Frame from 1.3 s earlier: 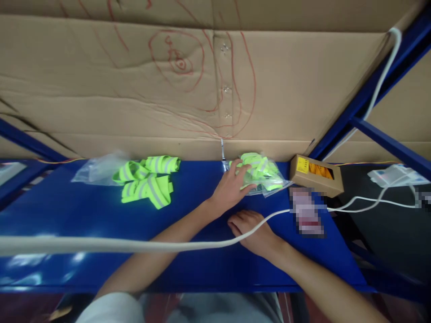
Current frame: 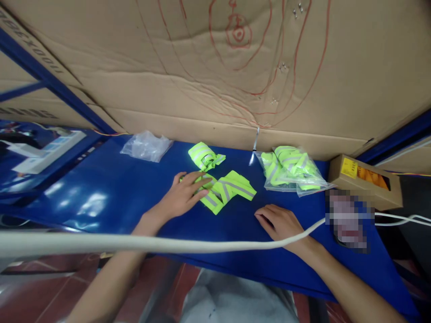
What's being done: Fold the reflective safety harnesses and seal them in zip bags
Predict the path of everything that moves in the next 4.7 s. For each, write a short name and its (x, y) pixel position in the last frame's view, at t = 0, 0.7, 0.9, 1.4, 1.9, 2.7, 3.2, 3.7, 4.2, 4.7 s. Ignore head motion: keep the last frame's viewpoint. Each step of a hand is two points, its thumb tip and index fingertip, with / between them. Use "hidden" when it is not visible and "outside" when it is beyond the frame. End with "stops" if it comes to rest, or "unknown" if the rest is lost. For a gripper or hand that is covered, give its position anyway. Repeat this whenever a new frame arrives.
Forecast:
loose neon reflective harness with black buckles: (221, 188) (207, 184) (221, 197) (225, 208) (204, 204) (176, 241) (176, 203) (196, 218) (203, 220) (207, 225)
left hand: (207, 191)/(214, 181) (192, 186)/(191, 165) (205, 189)/(209, 178) (205, 169)/(202, 177) (141, 137)/(138, 136) unknown
right hand: (259, 216)/(256, 218) (259, 216)/(256, 219) (256, 219)/(251, 206) (267, 225)/(251, 212) (270, 230)/(268, 229) (244, 303)/(235, 260) (260, 234)/(258, 229) (272, 207)/(272, 195) (288, 194)/(281, 191) (282, 203)/(274, 193)

